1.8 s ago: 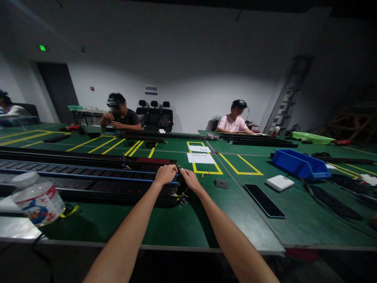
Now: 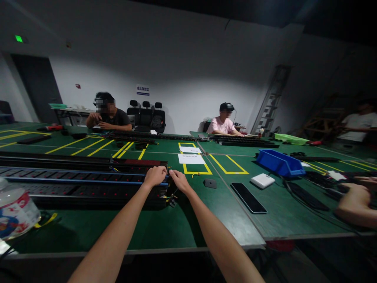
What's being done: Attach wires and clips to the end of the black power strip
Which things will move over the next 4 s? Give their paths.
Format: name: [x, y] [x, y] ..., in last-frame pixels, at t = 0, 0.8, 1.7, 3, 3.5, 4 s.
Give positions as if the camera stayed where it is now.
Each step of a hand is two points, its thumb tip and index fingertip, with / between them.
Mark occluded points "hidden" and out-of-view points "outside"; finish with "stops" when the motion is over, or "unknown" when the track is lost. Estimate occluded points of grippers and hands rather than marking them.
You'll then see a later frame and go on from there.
right hand: [170, 171]/[167, 175] [170, 171]/[166, 174] [170, 171]/[166, 173] [174, 167]/[169, 171] [175, 167]/[170, 172] [179, 167]/[174, 172]

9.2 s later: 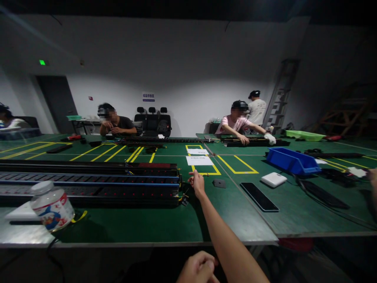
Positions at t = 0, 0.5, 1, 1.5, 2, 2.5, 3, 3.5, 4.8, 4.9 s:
right hand: [194, 169]/[189, 174] [194, 169]/[189, 174] [193, 169]/[188, 175] [192, 169]/[187, 175] [191, 170]/[186, 176] [191, 170]/[186, 177] [190, 170]/[185, 177] [190, 171]/[185, 178] [196, 179]/[198, 173] [195, 180]/[197, 176]

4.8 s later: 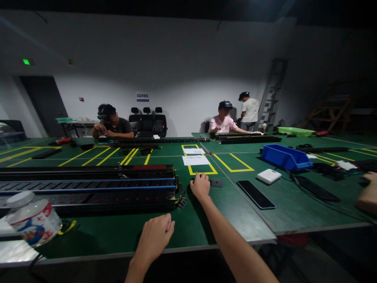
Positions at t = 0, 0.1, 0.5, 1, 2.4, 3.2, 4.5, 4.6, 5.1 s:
short yellow wire: hidden hidden [194, 177] [185, 184] [184, 182] [192, 176] [188, 171] [186, 173] [176, 170]
right hand: [193, 179]/[195, 173] [192, 180]/[193, 176] [193, 178]/[194, 176] [189, 180]/[190, 181] [188, 182]/[184, 182] [193, 171]/[193, 171] [188, 173]/[189, 171] [186, 173]/[186, 172] [177, 169]/[177, 169]

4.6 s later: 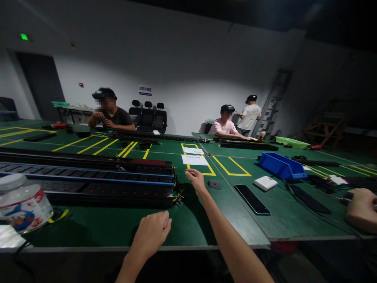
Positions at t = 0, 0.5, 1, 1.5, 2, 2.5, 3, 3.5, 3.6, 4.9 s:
dark gray end cap: [214, 185] [214, 185] [214, 185] [214, 185] [214, 185] [214, 185] hidden hidden hidden [198, 171]
short yellow wire: [186, 171] [176, 168] [174, 169] [174, 169] [175, 169] stops
right hand: [185, 172]/[185, 171] [176, 167]/[176, 166] [176, 168]/[175, 168] [176, 168]/[175, 169] [178, 168]/[177, 166] [193, 169]/[193, 167] [203, 178]/[204, 176] [209, 177]/[212, 175] [208, 177]/[209, 173] [198, 175]/[199, 168]

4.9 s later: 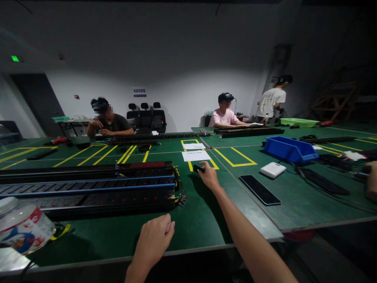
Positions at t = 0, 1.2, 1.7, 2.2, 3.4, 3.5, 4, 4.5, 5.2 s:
dark gray end cap: [199, 168] [196, 175] [195, 175] [196, 170] [179, 169] [178, 169] [176, 172] stops
right hand: [200, 171]/[200, 164] [197, 177]/[196, 176] [197, 175]/[197, 175] [197, 171]/[199, 174] [184, 167]/[183, 166] [183, 166]/[182, 165] [181, 165]/[180, 167] [176, 168]/[179, 165] [177, 169]/[177, 166]

